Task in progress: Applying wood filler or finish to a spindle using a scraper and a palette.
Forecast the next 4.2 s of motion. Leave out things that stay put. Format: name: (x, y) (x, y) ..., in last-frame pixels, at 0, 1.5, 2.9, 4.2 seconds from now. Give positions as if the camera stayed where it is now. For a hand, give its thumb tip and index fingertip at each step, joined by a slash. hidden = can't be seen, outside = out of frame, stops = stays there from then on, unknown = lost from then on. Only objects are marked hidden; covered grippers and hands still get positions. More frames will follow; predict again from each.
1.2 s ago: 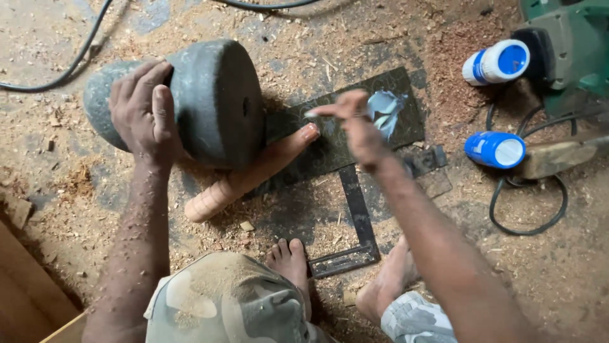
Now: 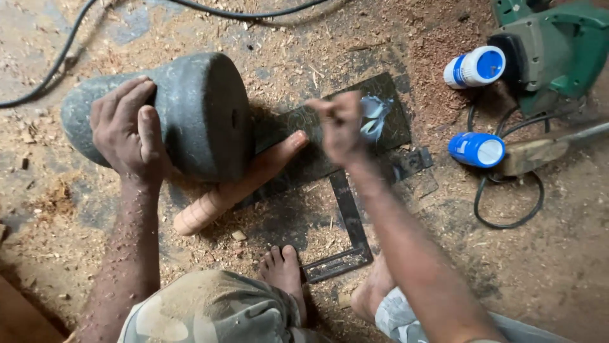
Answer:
right hand: (328, 106)/(313, 106) (267, 103)/(267, 118) (365, 106)/(361, 88) (288, 82)/(257, 118)

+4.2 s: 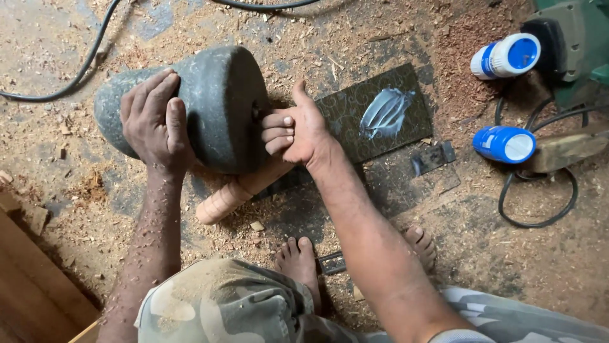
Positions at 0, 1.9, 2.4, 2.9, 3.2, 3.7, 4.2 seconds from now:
large dark grey rounded block with a hole: (192, 109) hidden (183, 77) (174, 82) (176, 85) (181, 99) (181, 99)
right hand: (308, 76)/(276, 113) (288, 97)/(256, 65) (405, 116)/(407, 86) (441, 114)/(423, 105) (433, 132)/(408, 123) (439, 171)/(429, 138) (448, 161)/(426, 143)

